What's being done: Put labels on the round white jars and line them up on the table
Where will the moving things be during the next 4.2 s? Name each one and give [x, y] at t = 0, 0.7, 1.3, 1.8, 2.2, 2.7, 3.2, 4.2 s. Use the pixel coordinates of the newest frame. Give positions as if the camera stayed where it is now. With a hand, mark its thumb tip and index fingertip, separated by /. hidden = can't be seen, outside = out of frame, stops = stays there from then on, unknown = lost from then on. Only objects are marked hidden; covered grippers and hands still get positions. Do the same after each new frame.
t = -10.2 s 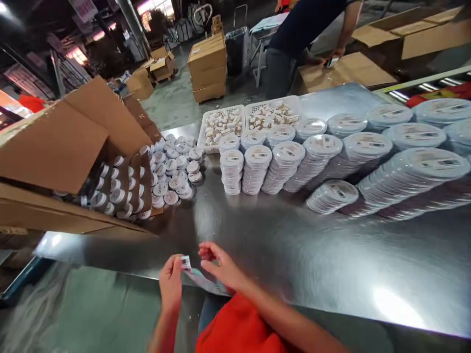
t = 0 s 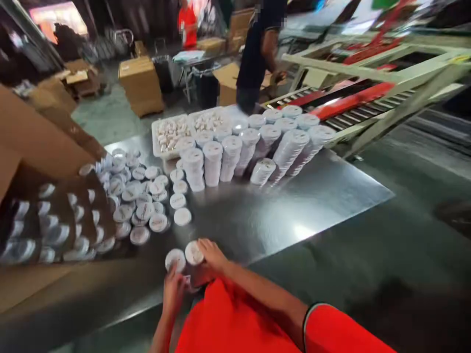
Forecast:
strip of barcode labels: [189, 284] [194, 290] [193, 293] [192, 292] [195, 291] [190, 293] [185, 294] [183, 292]
round white jar: [175, 261] [172, 268] stops
round white jar: [183, 217] [183, 217] [195, 223] [208, 249] stops
round white jar: [177, 201] [177, 201] [177, 201] [177, 201] [177, 201] [177, 203] [223, 220] [232, 237]
left hand: [185, 282]/[185, 291] [188, 283]/[192, 287] [187, 285]/[191, 291] [187, 285]/[189, 292] [189, 286]/[191, 291] [182, 291]/[187, 297] [179, 287]/[181, 296] [178, 288]/[177, 296]
right hand: [203, 269]/[195, 247] [197, 267]/[193, 246] [204, 234]/[193, 231] [209, 262]/[199, 243] [207, 261]/[199, 235] [180, 213]/[174, 204] [224, 214]/[227, 214] [227, 247]/[231, 228]

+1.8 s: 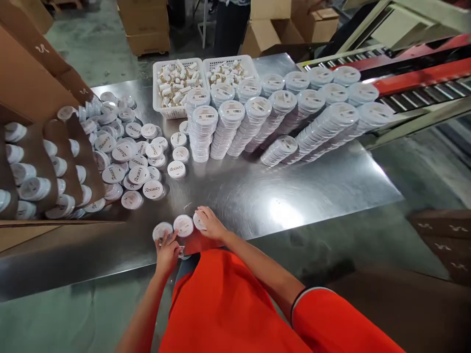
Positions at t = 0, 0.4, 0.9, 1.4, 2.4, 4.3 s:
round white jar: [176, 170] [176, 170] [176, 169] [223, 194] [229, 212] [222, 215]
round white jar: [138, 175] [138, 175] [138, 175] [138, 175] [138, 175] [255, 206]
left hand: [178, 247]/[179, 253] [179, 248]/[181, 252] [172, 251]/[176, 256] [170, 248]/[171, 255] [169, 250]/[167, 256] [177, 257]/[172, 263]
right hand: [201, 230]/[194, 212] [199, 229]/[195, 205] [178, 180]/[172, 169] [225, 188]/[227, 188] [222, 220]/[229, 202] [251, 201]/[254, 202]

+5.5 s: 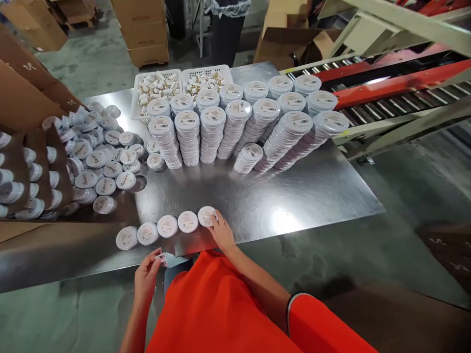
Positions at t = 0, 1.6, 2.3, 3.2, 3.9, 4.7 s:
strip of barcode labels: [168, 260] [194, 238] [204, 245] [210, 245] [203, 234] [189, 242]
small barcode sticker: hidden [195, 234] [219, 218] [211, 217] stops
left hand: [161, 256]/[160, 264] [195, 235]/[193, 240] [202, 236]/[202, 242] [207, 237]/[210, 241] [198, 228]/[201, 228] [189, 236]/[188, 243]
right hand: [211, 227]/[209, 216] [199, 235]/[197, 236] [220, 219]/[219, 224] [215, 218]/[213, 220] [208, 221]/[208, 219] [191, 236]/[191, 241]

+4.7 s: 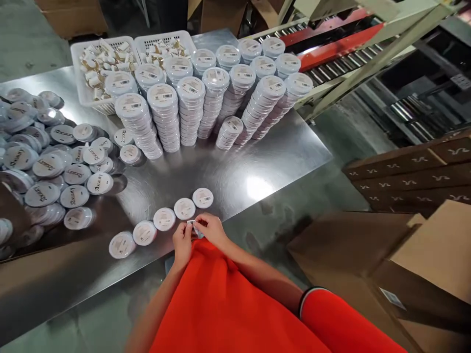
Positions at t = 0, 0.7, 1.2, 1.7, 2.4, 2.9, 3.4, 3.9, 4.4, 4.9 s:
strip of barcode labels: [194, 228] [197, 234] [198, 232] [184, 227] [168, 241] [174, 243] [175, 243] [175, 245] [157, 243] [148, 252]
small barcode sticker: [193, 224] [190, 210] [189, 211] stops
small barcode sticker: hidden hidden hidden hidden [167, 236] [170, 219] stops
small barcode sticker: hidden hidden hidden hidden hidden hidden hidden hidden [157, 239] [147, 247]
left hand: [192, 223]/[192, 230] [191, 226]/[196, 230] [191, 227]/[197, 227] [176, 222]/[182, 225] [167, 236]/[169, 242] [167, 239]/[171, 243] [171, 239]/[174, 240] [169, 238]/[174, 241] [152, 238]/[159, 237] [146, 251]/[148, 256]
right hand: [194, 223]/[195, 227] [193, 207]/[193, 211] [190, 207]/[195, 204] [184, 218]/[183, 216] [170, 235]/[171, 238] [173, 218]/[173, 222] [174, 218]/[173, 221] [173, 216]/[177, 213] [157, 244]/[158, 238] [149, 251]/[150, 250]

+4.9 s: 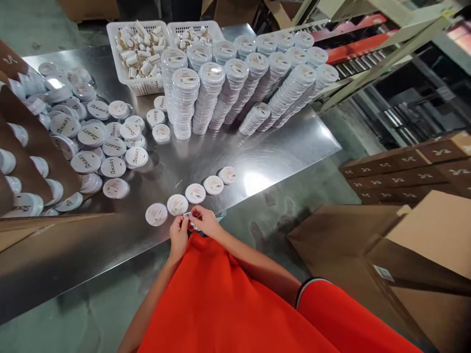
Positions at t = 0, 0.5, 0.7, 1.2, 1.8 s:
strip of barcode labels: [189, 219] [189, 229] stops
small barcode sticker: [188, 215] [185, 204] [182, 207] stops
right hand: [190, 218]/[191, 217] [189, 203]/[189, 205] [184, 202]/[185, 204] [182, 203]/[184, 200] [183, 199]/[181, 200]

